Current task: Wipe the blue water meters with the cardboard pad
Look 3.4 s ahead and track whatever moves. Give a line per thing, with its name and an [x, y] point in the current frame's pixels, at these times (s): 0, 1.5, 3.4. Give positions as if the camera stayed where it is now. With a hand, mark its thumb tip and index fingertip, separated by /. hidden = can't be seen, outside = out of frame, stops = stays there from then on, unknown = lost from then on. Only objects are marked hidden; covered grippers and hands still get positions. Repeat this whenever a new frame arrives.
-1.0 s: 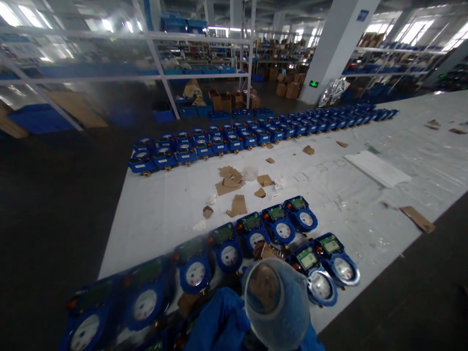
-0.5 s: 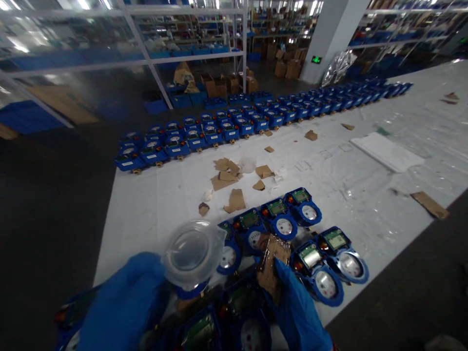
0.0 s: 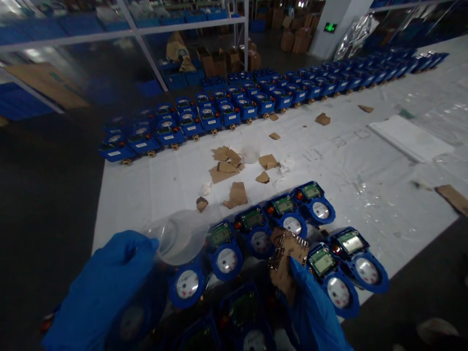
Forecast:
clear plastic measuring jug: [179, 237] [193, 229] [196, 232]
left hand: [144, 246]/[141, 259] [172, 232]/[167, 249] [166, 238]/[161, 252]
right hand: [297, 260]/[291, 246] [293, 251]/[288, 239] [300, 258]/[289, 244]

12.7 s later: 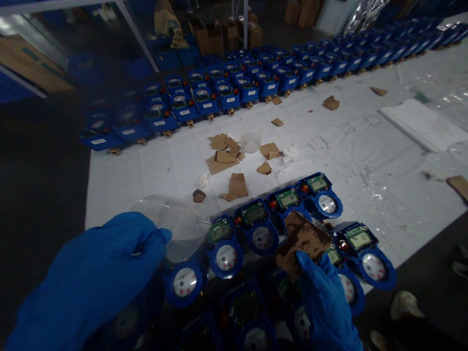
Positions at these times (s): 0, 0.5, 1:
clear plastic measuring jug: [178, 226] [177, 231] [173, 237]
stained brown cardboard pad: [302, 244] [303, 246] [308, 261]
left hand: [154, 235]/[136, 255] [139, 237]/[137, 247] [133, 250]/[122, 264]
right hand: [303, 253]/[305, 238] [300, 261]/[306, 238] [311, 273]/[314, 246]

